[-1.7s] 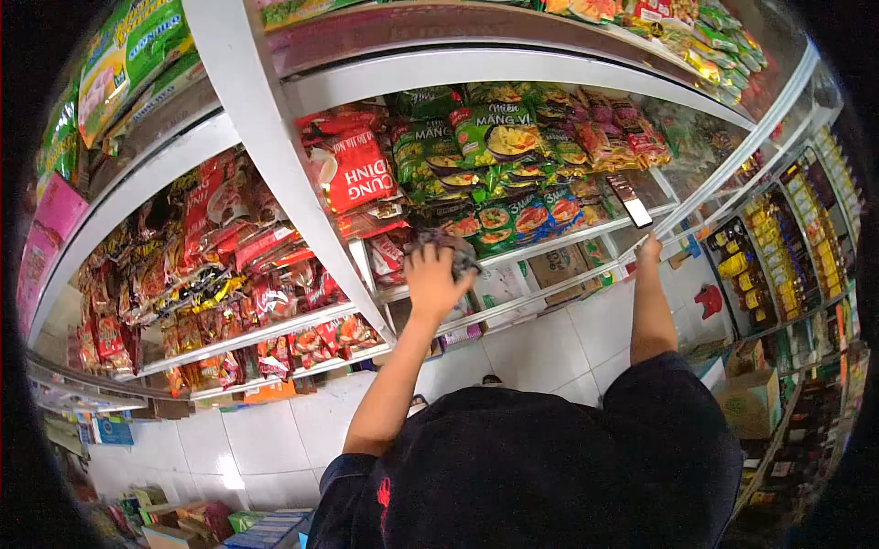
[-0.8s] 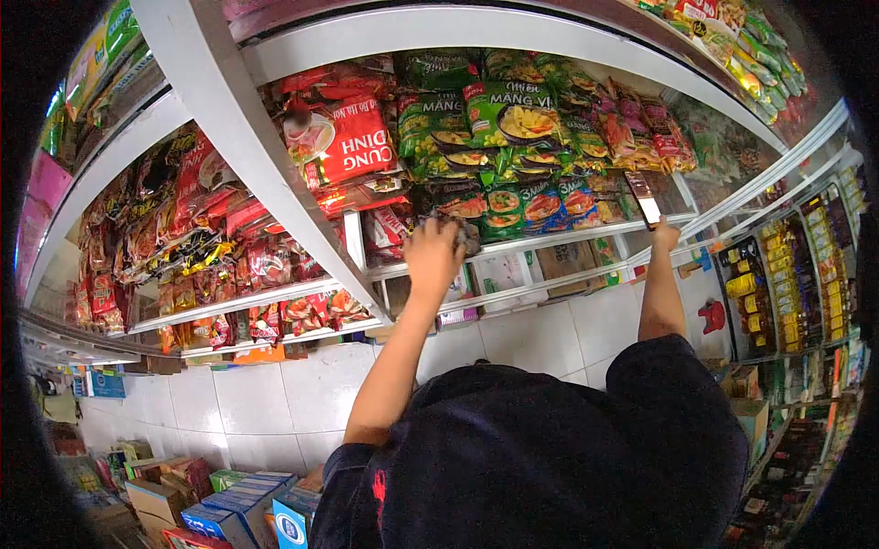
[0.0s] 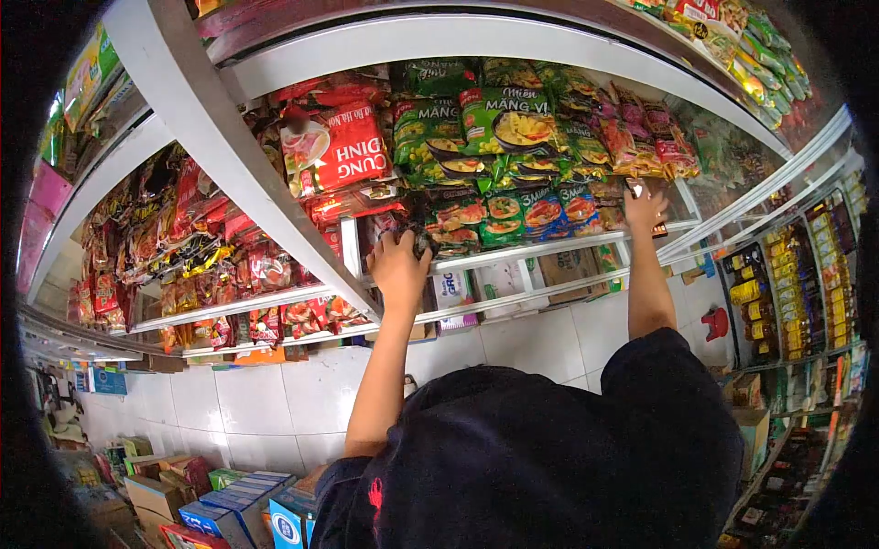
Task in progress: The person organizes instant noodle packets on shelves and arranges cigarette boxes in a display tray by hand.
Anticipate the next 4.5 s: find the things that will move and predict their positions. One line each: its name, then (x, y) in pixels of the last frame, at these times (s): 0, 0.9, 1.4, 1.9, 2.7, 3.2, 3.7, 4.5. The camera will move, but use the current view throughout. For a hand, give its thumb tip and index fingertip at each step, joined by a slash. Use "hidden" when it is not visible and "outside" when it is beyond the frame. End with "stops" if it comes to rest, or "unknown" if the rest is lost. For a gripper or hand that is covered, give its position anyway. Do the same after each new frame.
dark grey cleaning cloth: (401, 243) (401, 247) (463, 233) (441, 244) (405, 236) (437, 231) (477, 224) (584, 211)
left hand: (421, 251)/(406, 237) (425, 256)/(405, 241) (456, 231)/(443, 206) (440, 255)/(423, 224) (421, 252)/(408, 225) (451, 242)/(432, 224) (468, 229)/(460, 212) (473, 255)/(449, 225)
right hand: (625, 193)/(644, 189) (608, 190)/(632, 185) (464, 258)/(465, 232) (457, 270)/(450, 251) (625, 205)/(631, 191) (656, 212)/(660, 205) (469, 249)/(479, 216) (565, 225)/(575, 202)

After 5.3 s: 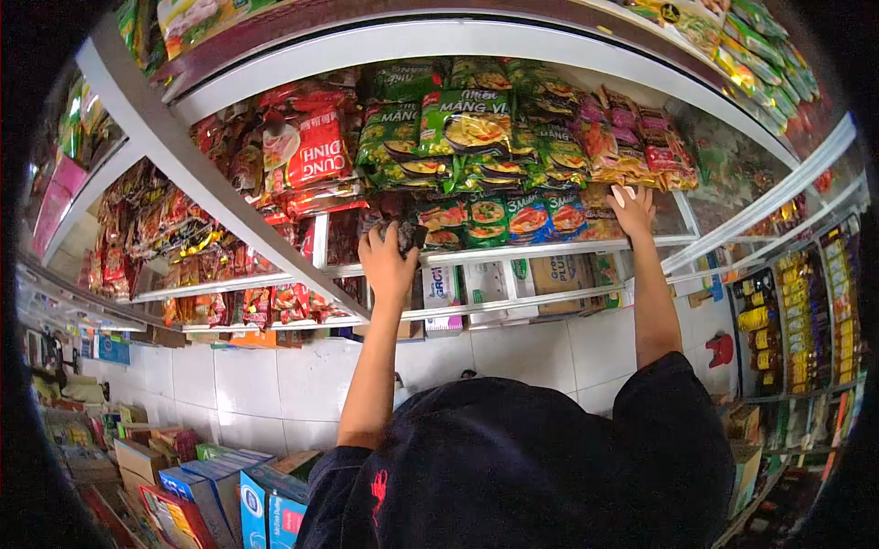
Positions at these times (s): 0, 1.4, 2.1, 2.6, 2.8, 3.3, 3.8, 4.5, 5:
dark grey cleaning cloth: (393, 233) (544, 219) (455, 229) (466, 230) (542, 217) (543, 215) (527, 216) (366, 240) (324, 248)
left hand: (411, 249)/(392, 222) (417, 267)/(395, 234) (414, 267)/(395, 235) (413, 267)/(396, 234) (413, 267)/(395, 235) (412, 267)/(395, 236) (408, 271)/(392, 239) (310, 307)/(300, 291) (315, 257)/(307, 236)
right hand: (609, 199)/(618, 188) (523, 231)/(535, 212) (458, 248)/(465, 220) (471, 245)/(478, 219) (530, 229)/(542, 211) (523, 229)/(531, 210) (501, 229)/(513, 209) (369, 256)/(362, 229) (398, 246)/(398, 225)

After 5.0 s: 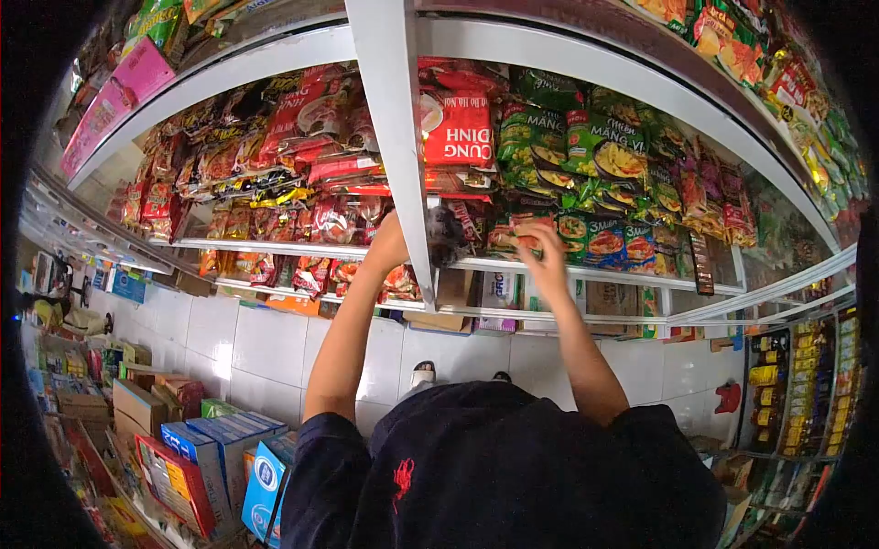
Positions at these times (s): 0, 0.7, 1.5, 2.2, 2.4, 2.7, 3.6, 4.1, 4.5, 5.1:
dark grey cleaning cloth: (442, 235) (351, 215) (358, 224) (320, 219) (324, 219) (317, 223) (216, 216) (318, 230) (307, 232) (227, 244)
left hand: (430, 242)/(424, 217) (370, 223)/(350, 211) (375, 223)/(361, 208) (333, 233)/(317, 220) (339, 232)/(325, 228) (325, 238)/(313, 226) (222, 221)/(211, 221) (285, 255)/(278, 235) (293, 258)/(278, 234) (207, 256)/(195, 240)
right hand: (522, 250)/(526, 230) (682, 260)/(700, 254) (655, 240)/(678, 232) (592, 252)/(595, 241) (520, 272)/(520, 257) (441, 320)/(434, 318) (329, 254)/(328, 234) (325, 250)/(314, 227) (310, 248)/(305, 221) (230, 253)/(221, 230)

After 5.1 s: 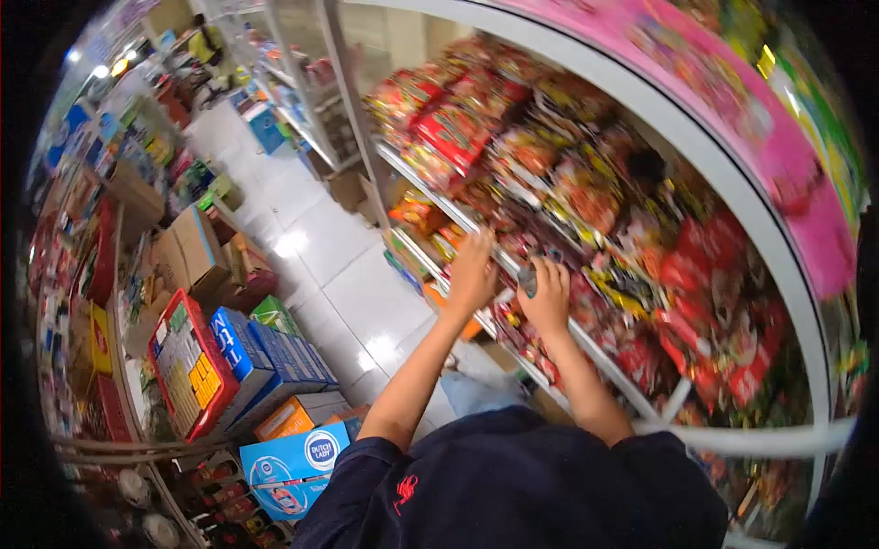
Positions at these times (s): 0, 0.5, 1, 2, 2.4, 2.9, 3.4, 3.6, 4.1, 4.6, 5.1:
dark grey cleaning cloth: (530, 279) (378, 246) (241, 265) (200, 202) (177, 217) (191, 264) (189, 269) (183, 235) (191, 268) (185, 262) (160, 233)
left hand: (491, 265)/(492, 236) (364, 267)/(360, 255) (240, 331)/(237, 331) (150, 116)/(157, 113) (185, 238)/(186, 240) (206, 270)/(199, 282) (208, 271)/(198, 282) (207, 270)/(193, 281) (204, 275)/(186, 285) stops
right hand: (521, 287)/(536, 259) (377, 252)/(374, 234) (240, 266)/(234, 258) (196, 206)/(194, 205) (179, 220)/(172, 216) (193, 258)/(192, 261) (193, 263)/(188, 268) (187, 235)/(185, 238) (196, 261)/(192, 268) (190, 257)/(186, 262) (166, 235)/(157, 235)

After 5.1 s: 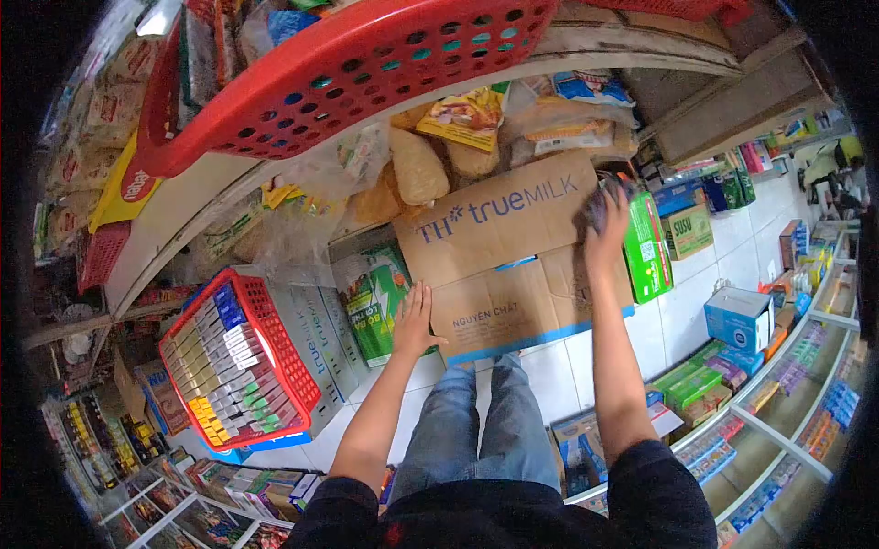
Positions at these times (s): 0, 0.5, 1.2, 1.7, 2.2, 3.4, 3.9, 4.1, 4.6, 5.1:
dark grey cleaning cloth: (602, 206) (477, 218) (545, 214) (482, 265) (638, 167) (624, 261) (555, 347) (598, 335) (436, 382) (447, 349)
left hand: (444, 345)/(424, 285) (442, 345)/(420, 290) (444, 345)/(420, 290) (473, 332)/(450, 286) (578, 307)/(520, 275) (579, 305)/(522, 275) (573, 300)/(522, 275) (527, 310)/(509, 295) (432, 377)/(427, 368) (443, 337)/(450, 334)
right hand: (589, 224)/(600, 193) (484, 239)/(483, 229) (536, 237)/(532, 225) (491, 289)/(479, 274) (625, 183)/(631, 160) (626, 258)/(620, 250) (581, 327)/(564, 321) (610, 318)/(593, 308) (436, 373)/(435, 362) (472, 322)/(469, 293)

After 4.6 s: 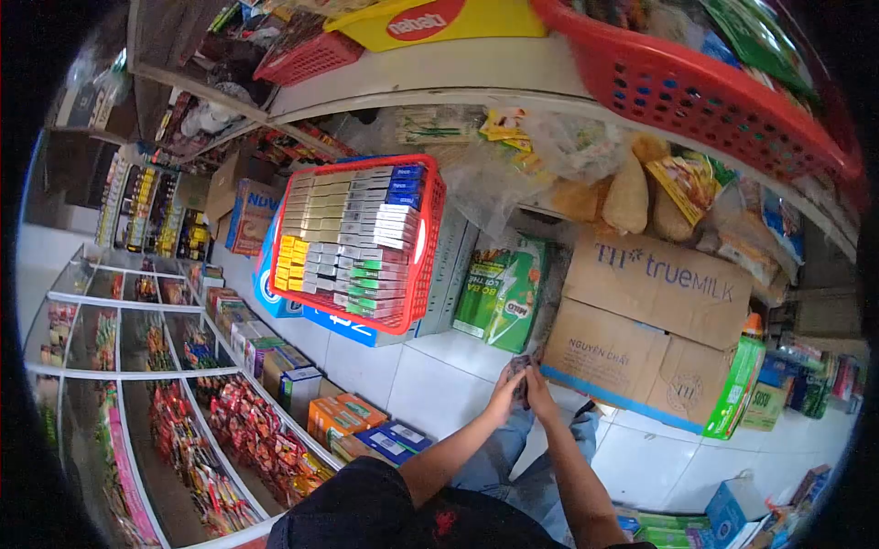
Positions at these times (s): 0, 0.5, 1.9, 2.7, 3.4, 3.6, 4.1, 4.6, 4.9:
dark grey cleaning cloth: (521, 377) (536, 359) (579, 299) (546, 411) (402, 477) (374, 445) (324, 321) (320, 200) (319, 187)
left hand: (523, 371)/(522, 361) (542, 346)/(547, 348) (584, 291)/(566, 270) (541, 406)/(549, 408) (373, 480)/(405, 470) (318, 480)/(334, 472) (275, 422)/(287, 417) (245, 286)/(250, 278) (268, 231)/(265, 215)
right hand: (530, 370)/(531, 361) (586, 350)/(602, 325) (588, 308)/(604, 282) (589, 310)/(605, 284) (409, 496)/(390, 460) (377, 461)/(369, 432) (317, 337)/(326, 309) (315, 211)/(327, 190) (314, 198)/(325, 180)

